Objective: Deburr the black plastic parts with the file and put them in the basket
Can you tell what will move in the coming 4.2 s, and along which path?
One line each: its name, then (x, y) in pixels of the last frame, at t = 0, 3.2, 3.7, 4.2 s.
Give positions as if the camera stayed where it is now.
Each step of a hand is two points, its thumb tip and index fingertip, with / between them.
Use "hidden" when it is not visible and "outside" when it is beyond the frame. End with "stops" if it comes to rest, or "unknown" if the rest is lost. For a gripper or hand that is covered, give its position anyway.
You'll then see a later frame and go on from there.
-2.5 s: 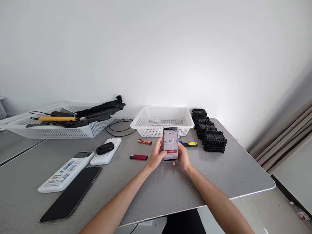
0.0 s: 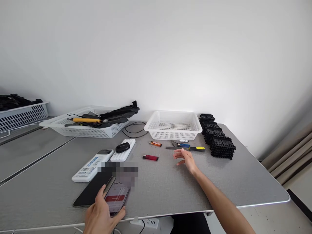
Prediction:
left hand: (123, 202)/(104, 185) (128, 184)/(115, 174) (129, 183)/(113, 175) (131, 182)/(121, 173)

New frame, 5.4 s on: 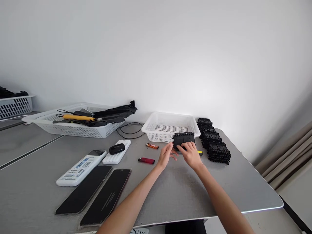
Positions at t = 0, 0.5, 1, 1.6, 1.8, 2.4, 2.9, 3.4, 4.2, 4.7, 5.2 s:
black plastic part: (184, 140) (173, 139) (173, 138) (173, 139) (175, 140) (180, 144) (180, 145) (179, 143) (182, 145) (182, 146) (185, 149)
blue lighter: hidden (181, 149) (181, 150) (188, 147) (194, 144) (193, 147) (195, 147) (190, 148) (178, 156) (179, 158) (179, 160)
left hand: (173, 145)/(176, 145) (167, 143)/(166, 143) (166, 144)/(164, 143) (166, 144)/(165, 144) (167, 144)/(166, 144) (172, 146)/(170, 145) (173, 148)/(171, 145) (173, 147)/(171, 144) (174, 149)/(173, 146) (174, 150)/(174, 146) (174, 152)/(176, 148)
right hand: (183, 150)/(177, 147) (184, 150)/(182, 145) (182, 153)/(181, 148) (187, 148)/(184, 148) (193, 145)/(190, 145) (189, 145)/(188, 147) (193, 145)/(193, 141) (185, 147)/(186, 145) (179, 147)/(173, 157) (178, 151)/(178, 158) (178, 154)/(178, 159)

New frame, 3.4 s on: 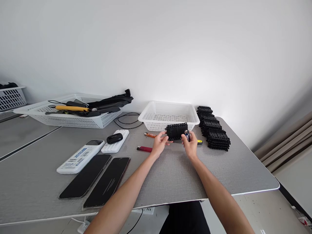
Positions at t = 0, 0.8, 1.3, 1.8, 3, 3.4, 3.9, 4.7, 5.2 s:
black plastic part: (176, 132) (180, 133) (180, 134) (183, 137) (180, 135) (177, 133) (180, 135) (177, 130) (176, 131)
blue lighter: (188, 136) (175, 144) (176, 146) (176, 148) (183, 142) (188, 141) (182, 144) (180, 142) (183, 139)
left hand: (170, 136)/(168, 133) (171, 138)/(171, 134) (172, 138)/(171, 135) (172, 141)/(174, 137) (172, 138)/(170, 136) (170, 137)/(168, 135) (172, 138)/(171, 136) (170, 136)/(168, 134) (167, 136)/(167, 132)
right hand: (182, 135)/(183, 134) (176, 136)/(171, 145) (176, 139)/(175, 146) (176, 142)/(176, 147) (184, 137)/(183, 141) (189, 134)/(188, 139) (182, 138)/(182, 142) (178, 137)/(178, 141) (184, 133)/(180, 138)

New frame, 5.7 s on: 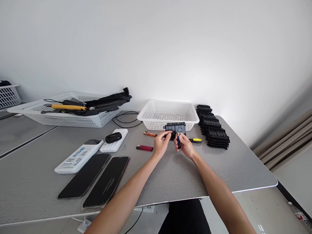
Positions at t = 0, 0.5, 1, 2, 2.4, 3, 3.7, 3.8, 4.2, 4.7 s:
black plastic part: (175, 129) (178, 131) (178, 132) (178, 131) (177, 131) (173, 128) (179, 138) (179, 138) (174, 134) (176, 133)
blue lighter: (178, 141) (177, 140) (177, 139) (177, 139) (176, 139) (188, 135) (191, 134) (191, 134) (192, 132) (179, 142)
left hand: (170, 135)/(173, 133) (175, 136)/(175, 137) (175, 137)/(174, 137) (175, 137)/(174, 138) (175, 137)/(175, 138) (169, 135)/(165, 136) (174, 136)/(174, 134) (175, 137)/(175, 136) (171, 136)/(170, 134) (172, 137)/(172, 134)
right hand: (179, 135)/(177, 139) (176, 137)/(175, 139) (176, 137)/(176, 140) (176, 137)/(176, 141) (176, 137)/(176, 141) (183, 132)/(185, 135) (185, 132)/(186, 135) (185, 132)/(185, 134) (187, 132)/(187, 132) (178, 136)/(178, 142)

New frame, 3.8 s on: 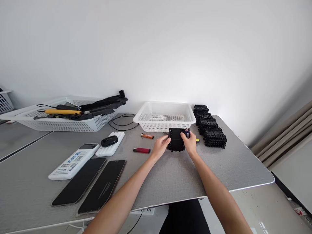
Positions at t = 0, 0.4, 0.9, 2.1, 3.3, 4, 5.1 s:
black plastic part: (176, 139) (171, 135) (173, 134) (175, 136) (170, 132) (174, 133) (181, 137)
blue lighter: (188, 135) (188, 133) (176, 143) (179, 142) (185, 138) (190, 134) (175, 147)
left hand: (172, 138)/(172, 137) (168, 137)/(167, 135) (169, 138)/(169, 135) (170, 139)/(171, 136) (167, 135)/(164, 131) (168, 137)/(167, 135) (171, 140)/(173, 137)
right hand: (182, 133)/(182, 135) (184, 132)/(184, 133) (175, 137)/(175, 143) (179, 137)/(178, 141) (179, 135)/(179, 138) (187, 132)/(186, 134) (175, 140)/(175, 145)

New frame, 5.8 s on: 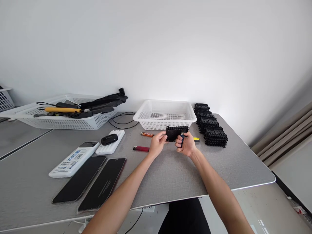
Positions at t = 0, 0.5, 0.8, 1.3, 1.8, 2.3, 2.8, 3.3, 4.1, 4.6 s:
black plastic part: (177, 133) (176, 132) (178, 134) (179, 134) (171, 127) (175, 134) (174, 134) (177, 134) stops
blue lighter: (182, 141) (185, 139) (179, 142) (176, 145) (187, 135) (188, 135) (189, 133) (179, 142) (181, 141) (179, 141)
right hand: (183, 134)/(183, 139) (186, 133)/(186, 137) (180, 136)/(180, 140) (173, 137)/(174, 143) (179, 133)/(183, 133) (182, 132)/(181, 134) (186, 131)/(184, 135) (178, 137)/(178, 142) (182, 135)/(181, 139) (178, 133)/(178, 140)

